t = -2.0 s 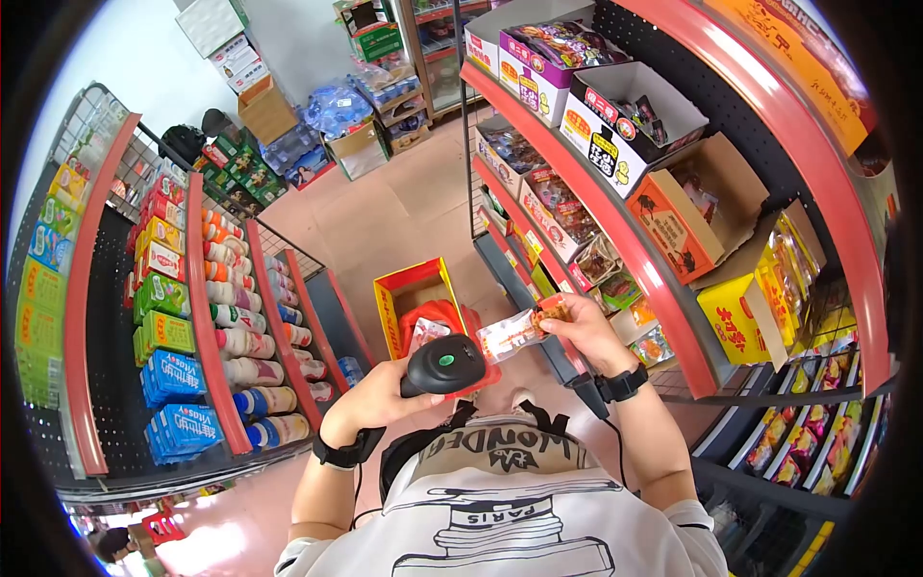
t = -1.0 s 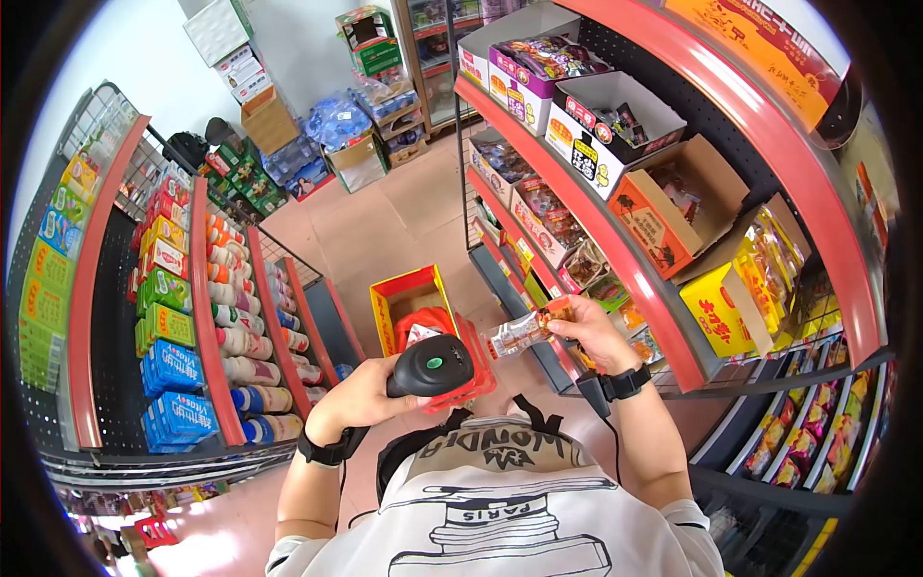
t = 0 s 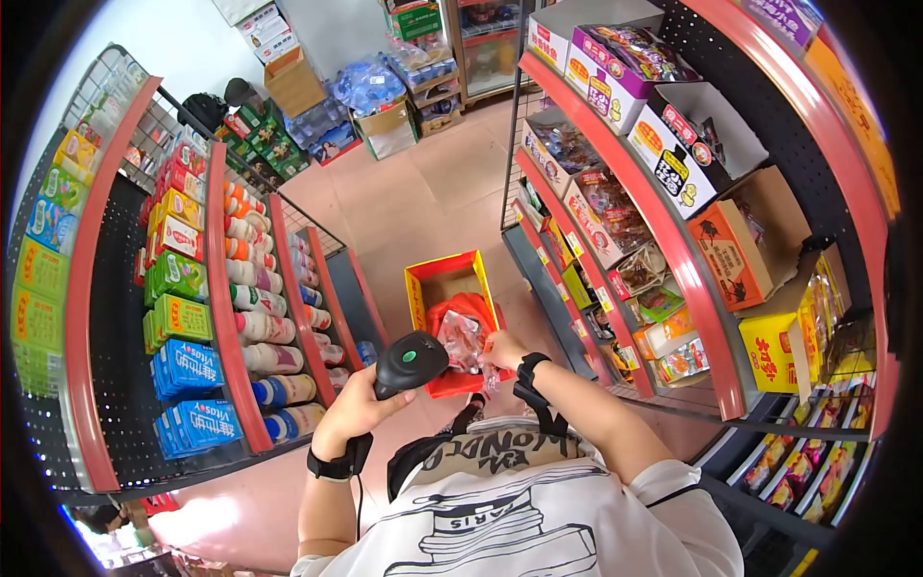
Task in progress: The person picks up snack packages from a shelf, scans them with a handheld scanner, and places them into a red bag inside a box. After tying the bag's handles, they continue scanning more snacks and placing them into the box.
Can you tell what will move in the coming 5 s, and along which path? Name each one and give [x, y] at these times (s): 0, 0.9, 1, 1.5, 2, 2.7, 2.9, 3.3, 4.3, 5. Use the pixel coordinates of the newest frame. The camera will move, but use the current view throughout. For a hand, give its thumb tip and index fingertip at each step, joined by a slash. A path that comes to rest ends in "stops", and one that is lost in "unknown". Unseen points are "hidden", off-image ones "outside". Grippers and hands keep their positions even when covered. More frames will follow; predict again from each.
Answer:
black handheld barcode scanner: [410, 364] [495, 362] [499, 365] [456, 349] [428, 344] [456, 317] [447, 315] [449, 315] [434, 318] [433, 334]
clear and orange snack packet: [490, 375] [589, 323] [593, 326] [549, 344] hidden hidden hidden hidden hidden hidden
clear and orange snack packet: hidden hidden hidden hidden hidden hidden hidden [747, 219] [594, 300] [574, 289]
left hand: [415, 397]/[409, 373] [486, 401]/[486, 364] [490, 406]/[490, 369] [462, 395]/[455, 355] [431, 380]/[425, 364] [452, 352]/[442, 344] [445, 350]/[436, 342] [448, 351]/[438, 343] [433, 363]/[435, 330] [430, 376]/[433, 342]
right hand: [476, 357]/[488, 352] [617, 298]/[612, 295] [622, 302]/[615, 299] [563, 323]/[559, 319] [541, 343]/[541, 322] [749, 229]/[731, 196] [742, 235]/[722, 206] [751, 228]/[744, 207] [643, 327]/[637, 324] [608, 309]/[602, 284]

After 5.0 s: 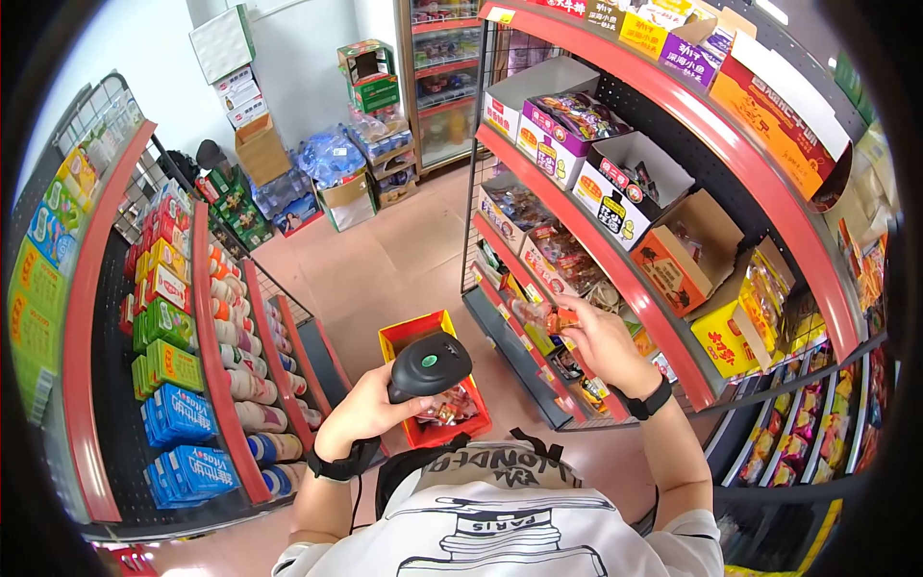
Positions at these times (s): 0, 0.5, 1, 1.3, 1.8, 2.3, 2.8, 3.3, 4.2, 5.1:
black handheld barcode scanner: [428, 366] [433, 365] [439, 370] [439, 369] [442, 381] [442, 382] [442, 376] [449, 375] [424, 326] [444, 330]
clear and orange snack packet: [542, 316] [535, 326] [523, 331] [521, 332] [532, 341] [529, 345] [519, 342] [519, 340] [490, 355] [477, 387]
left hand: [430, 403]/[429, 375] [436, 401]/[434, 376] [438, 407]/[437, 380] [439, 406]/[437, 382] [436, 416]/[437, 383] [435, 418]/[439, 391] [436, 412]/[436, 381] [441, 411]/[444, 377] [440, 365]/[437, 347] [458, 369]/[452, 349]
right hand: [572, 328]/[565, 308] [570, 321]/[559, 308] [560, 324]/[545, 309] [560, 325]/[545, 310] [561, 325]/[545, 308] [562, 325]/[545, 309] [555, 328]/[544, 320] [555, 326]/[543, 319] [523, 359]/[522, 339] [480, 377]/[474, 378]

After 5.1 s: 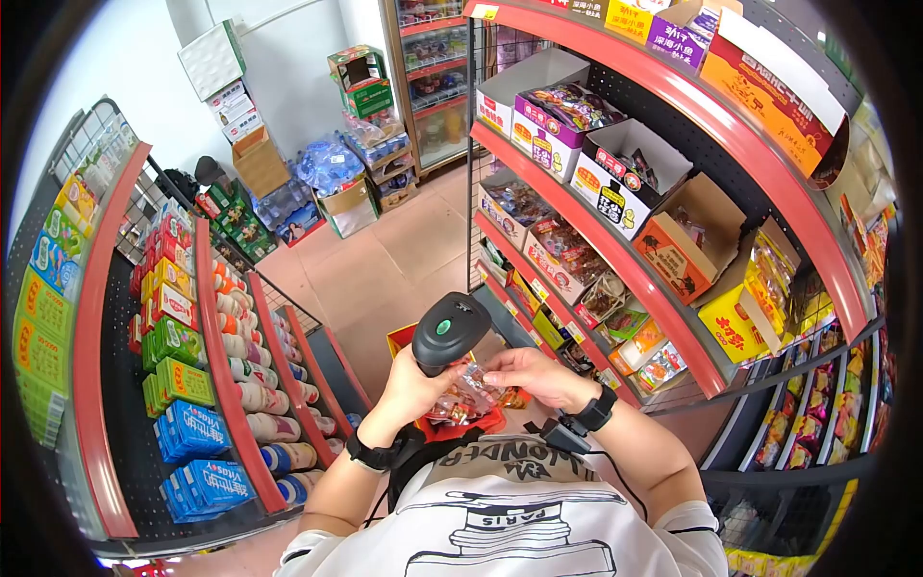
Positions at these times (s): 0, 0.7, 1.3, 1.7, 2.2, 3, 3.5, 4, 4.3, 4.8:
black handheld barcode scanner: [448, 332] [448, 327] [448, 332] [438, 359] [466, 366] [463, 388] [394, 414] [388, 392] [425, 371] [421, 374]
clear and orange snack packet: [485, 387] [490, 375] [496, 371] [545, 323] [533, 338] [540, 360] [471, 397] [449, 388] hidden hidden
left hand: [465, 369]/[458, 350] [463, 365]/[455, 344] [461, 371]/[455, 347] [441, 396]/[439, 367] [455, 399]/[462, 360] [472, 424]/[460, 398] [411, 441]/[400, 432] [400, 420]/[392, 406] [430, 404]/[423, 390] [429, 404]/[422, 393]
right hand: [486, 376]/[481, 378] [486, 365]/[480, 346] [490, 356]/[481, 350] [538, 310]/[526, 305] [525, 327]/[511, 325] [532, 351]/[523, 348] [485, 394]/[484, 390] [456, 383]/[453, 377] [589, 298]/[589, 272] [680, 246]/[690, 238]

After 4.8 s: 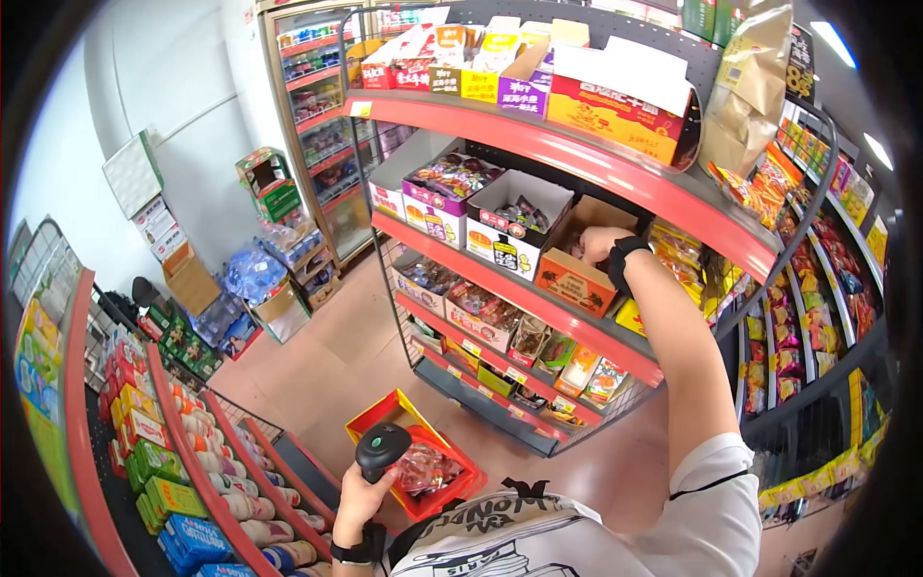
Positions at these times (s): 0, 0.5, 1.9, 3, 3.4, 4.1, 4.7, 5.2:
black handheld barcode scanner: [379, 449] [366, 466] [381, 463] [388, 467] [389, 469] [364, 475] [353, 480] [374, 463]
clear and orange snack packet: hidden hidden [501, 350] [426, 403] [428, 402] [433, 416] hidden hidden
left hand: [394, 473]/[386, 466] [383, 489]/[373, 479] [398, 489]/[388, 476] [404, 489]/[394, 477] [404, 491]/[394, 480] [386, 497]/[376, 488] [374, 499]/[365, 495] [392, 484]/[382, 481]
right hand: [580, 268]/[588, 257] [574, 275]/[579, 263] [497, 334]/[484, 323] [429, 394]/[425, 381] [431, 393]/[425, 380] [427, 408]/[424, 397] [439, 412]/[436, 406] [587, 241]/[584, 237]

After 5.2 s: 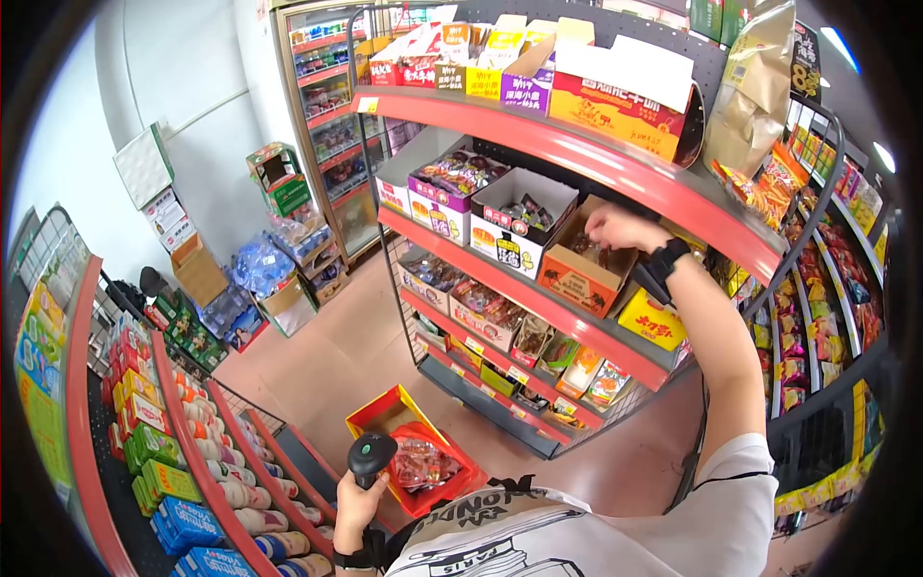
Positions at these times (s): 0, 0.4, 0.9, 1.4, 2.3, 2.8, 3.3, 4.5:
black handheld barcode scanner: [369, 456] [382, 472] [399, 481] [409, 492] [400, 453] [375, 456] [370, 461] [386, 452]
clear and orange snack packet: hidden hidden hidden hidden [571, 246] [500, 322] [480, 310] [450, 375]
left hand: [386, 478]/[377, 474] [403, 489]/[391, 483] [412, 499]/[404, 493] [424, 508]/[416, 504] [417, 476]/[408, 469] [393, 480]/[385, 476] [391, 484]/[382, 477] [412, 477]/[402, 469]
right hand: [590, 240]/[588, 236] [593, 240]/[581, 222] [574, 220]/[569, 206] [562, 204]/[559, 192] [588, 253]/[593, 238] [511, 308]/[511, 285] [495, 329]/[485, 300] [469, 409]/[451, 399]

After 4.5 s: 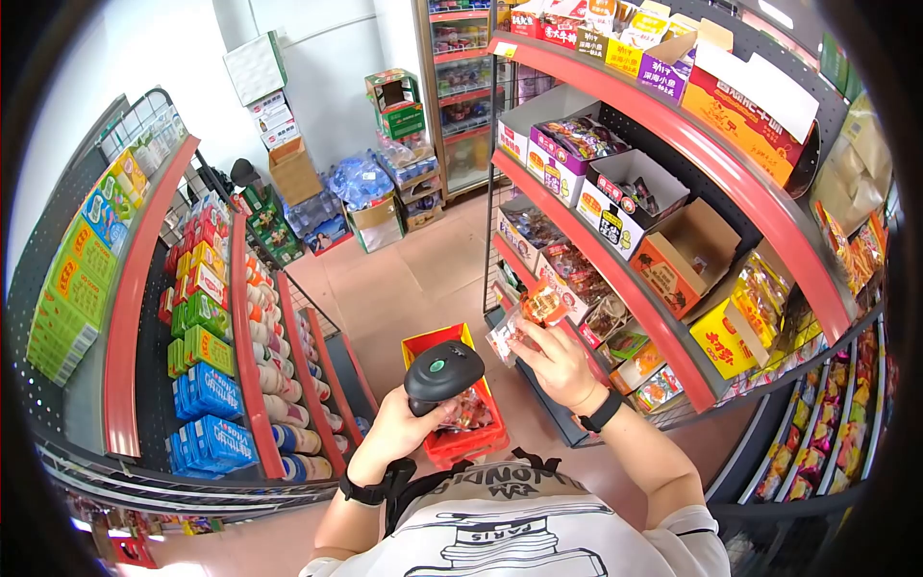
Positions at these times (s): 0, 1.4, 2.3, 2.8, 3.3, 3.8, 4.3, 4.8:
black handheld barcode scanner: [440, 374] [431, 387] [374, 405] [434, 374] [408, 383] [402, 392] [411, 392] [427, 382]
clear and orange snack packet: [526, 320] [522, 329] [461, 402] hidden hidden hidden hidden hidden
left hand: [455, 406]/[448, 395] [441, 418]/[435, 405] [391, 430]/[384, 426] [442, 403]/[437, 399] [418, 405]/[414, 394] [412, 415]/[406, 405] [421, 416]/[416, 406] [439, 412]/[430, 408]
right hand: [532, 359]/[519, 343] [526, 364]/[513, 350] [484, 412]/[477, 405] [678, 236]/[675, 228] [689, 272]/[679, 255] [689, 264]/[687, 264] [718, 181]/[715, 179] [680, 262]/[666, 254]

